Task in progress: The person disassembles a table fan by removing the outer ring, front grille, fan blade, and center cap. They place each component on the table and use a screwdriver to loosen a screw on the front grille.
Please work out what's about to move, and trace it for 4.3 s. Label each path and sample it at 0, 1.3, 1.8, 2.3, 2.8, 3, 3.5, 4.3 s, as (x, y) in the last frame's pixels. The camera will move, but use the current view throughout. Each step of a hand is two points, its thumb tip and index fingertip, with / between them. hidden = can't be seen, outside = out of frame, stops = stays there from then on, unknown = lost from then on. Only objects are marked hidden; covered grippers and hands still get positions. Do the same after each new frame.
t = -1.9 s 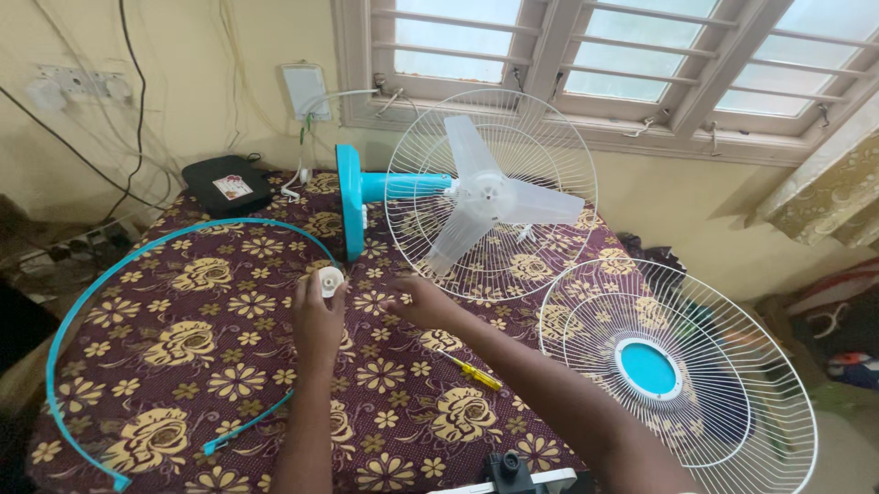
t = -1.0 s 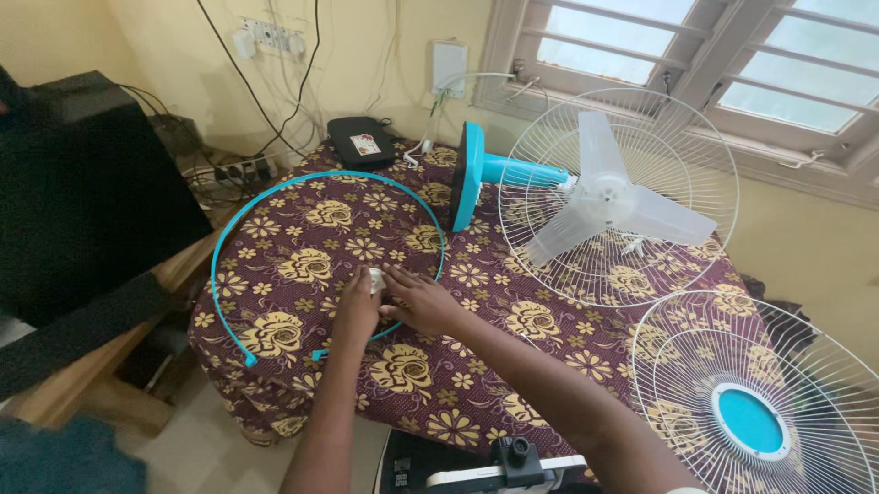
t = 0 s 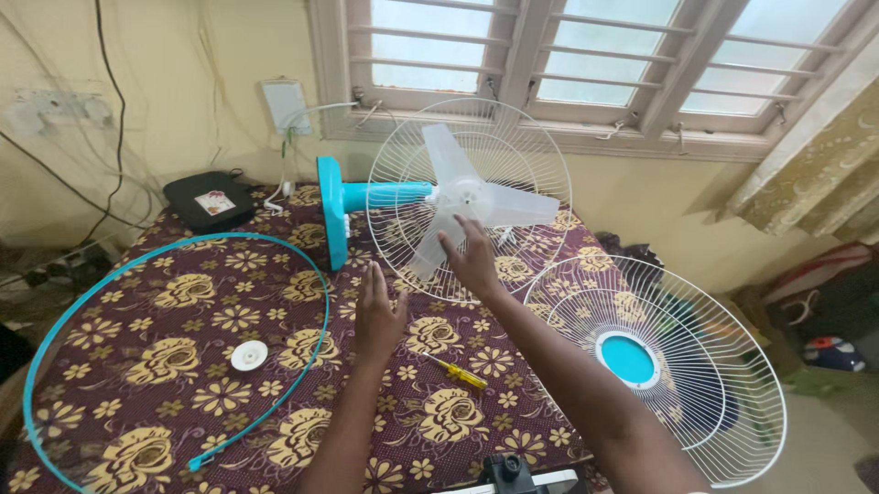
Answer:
left hand: (403, 291)/(371, 262) (444, 285)/(453, 258) (444, 287)/(449, 259) (444, 284)/(437, 256) (442, 285)/(437, 255) (444, 285)/(436, 255) (444, 284)/(436, 255) (445, 284)/(429, 254)
right hand: (438, 235)/(456, 215) (481, 221)/(479, 222) (474, 216)/(470, 217) stops

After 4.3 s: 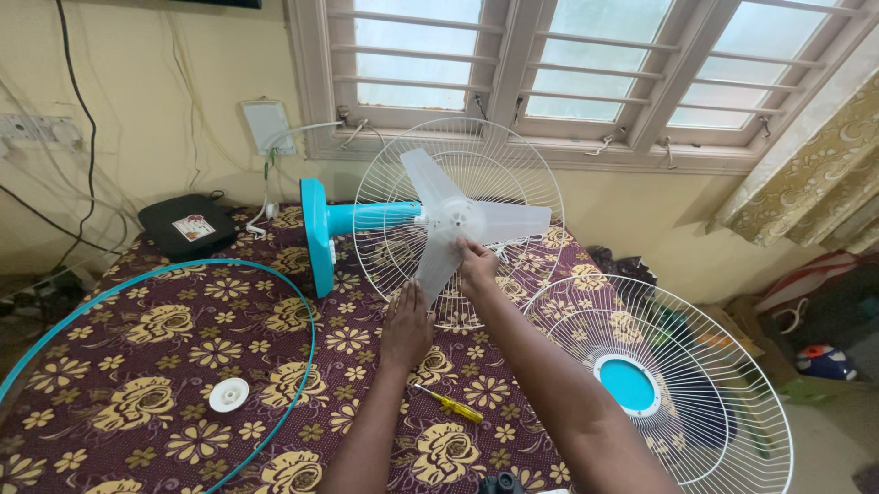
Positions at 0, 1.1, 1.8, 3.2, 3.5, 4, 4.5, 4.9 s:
translucent white three-wing fan blade: (456, 222) (456, 223) (455, 223) (457, 223) (456, 225) (458, 220) (448, 225) (452, 205)
left hand: (432, 314)/(415, 283) (431, 315)/(412, 284) (432, 315)/(412, 283) (431, 316)/(411, 283) (433, 315)/(410, 281) (437, 318)/(410, 285) (434, 307)/(423, 293) (456, 301)/(447, 290)
right hand: (461, 239)/(458, 238) (461, 241)/(460, 240) (460, 241)/(459, 240) (462, 241)/(459, 240) (463, 242)/(460, 242) (465, 237)/(462, 236) (452, 270)/(461, 248) (463, 295)/(459, 281)

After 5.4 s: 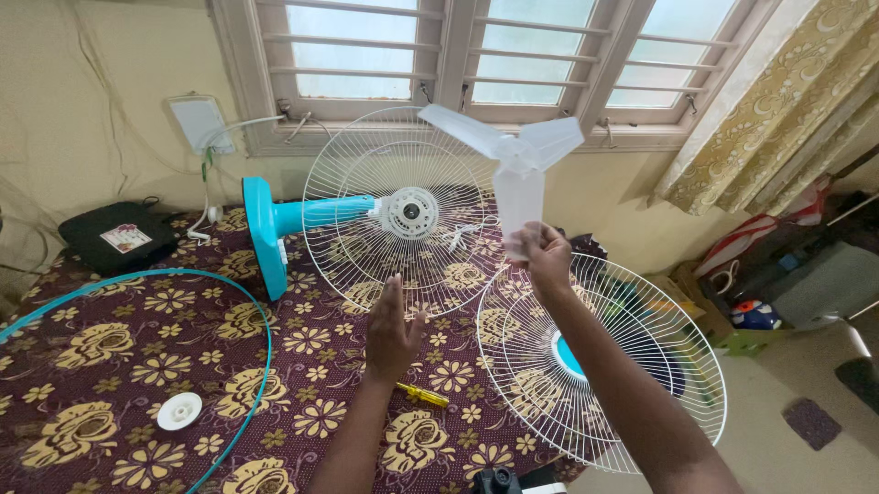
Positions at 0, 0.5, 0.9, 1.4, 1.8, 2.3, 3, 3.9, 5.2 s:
translucent white three-wing fan blade: (519, 152) (552, 188) (516, 208) (506, 217) (502, 215) (497, 219) stops
left hand: (421, 310)/(394, 278) (424, 312)/(393, 276) (425, 314)/(393, 277) (426, 316)/(395, 280) (426, 317)/(396, 281) (427, 318)/(397, 283) (428, 319)/(400, 285) (477, 335)/(448, 288) (480, 351)/(467, 305)
right hand: (528, 229)/(526, 226) (564, 230)/(565, 229) (525, 228)/(523, 229) (512, 234)/(510, 230) (505, 244)/(511, 235) (503, 247)/(508, 250) (531, 236)/(536, 235) (700, 370)/(730, 378) (701, 419)/(696, 408)

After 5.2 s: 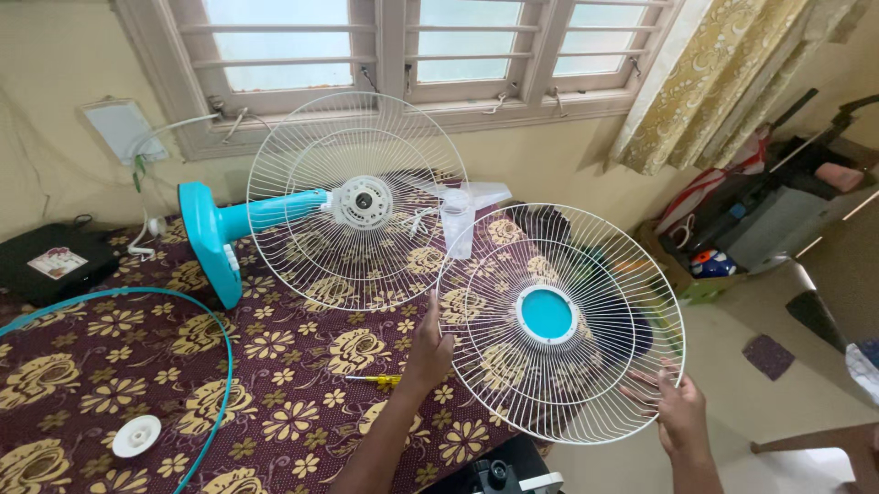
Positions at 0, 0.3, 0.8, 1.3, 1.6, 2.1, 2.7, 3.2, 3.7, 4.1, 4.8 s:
white wire front grille with blue center: (547, 314) (548, 318) (549, 319) (504, 294) (423, 282) (311, 293) (245, 303) (267, 315) (291, 308) (297, 317) (299, 316)
yellow-handled screwdriver: (385, 379) (385, 379) (385, 379) (385, 379) (385, 379) (385, 379) (418, 355) (445, 336) (341, 313) (350, 324) (372, 326)
left hand: (446, 334)/(428, 290) (445, 336)/(430, 290) (443, 329)/(430, 285) (385, 329)/(369, 280) (302, 325)/(285, 302) (151, 380)/(197, 371) (109, 450)/(147, 429) (143, 442)/(188, 456) (179, 410)/(189, 405) (214, 405)/(188, 409) (348, 343)/(299, 304)
right hand: (662, 371)/(657, 361) (657, 385)/(657, 370) (654, 397)/(654, 381) (608, 364)/(611, 346) (539, 328)/(547, 312) (446, 293)/(450, 277) (367, 390)/(369, 381) (452, 336)/(454, 333) (353, 310)/(347, 314) (371, 311)/(375, 341) (362, 326)/(364, 320)

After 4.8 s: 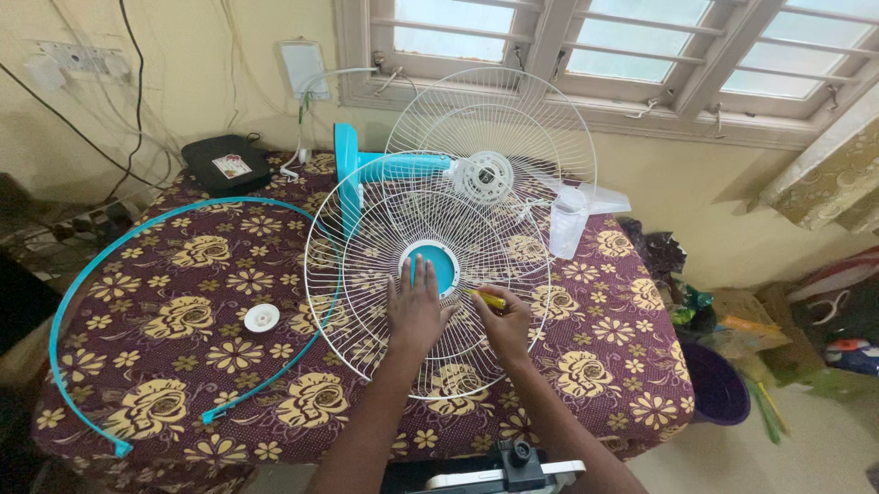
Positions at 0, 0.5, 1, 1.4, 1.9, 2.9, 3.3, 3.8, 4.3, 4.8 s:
yellow-handled screwdriver: (489, 299) (483, 289) (478, 291) (481, 292) (474, 288) (471, 277) (472, 279) (466, 280) (466, 280) (458, 284)
left hand: (458, 308)/(426, 259) (457, 312)/(421, 261) (452, 309)/(393, 258) (453, 309)/(391, 262) (451, 309)/(392, 263) (450, 309)/(392, 264) (450, 310)/(393, 265) (446, 314)/(404, 264) (446, 311)/(441, 300) (447, 311)/(441, 295)
right hand: (476, 296)/(478, 291) (480, 280)/(477, 286) (470, 284)/(471, 289) (467, 286)/(469, 290) (457, 284)/(465, 281) (462, 280)/(464, 281) (462, 282)/(462, 283) (457, 286)/(464, 267) (460, 285)/(460, 265) (452, 294)/(463, 279)

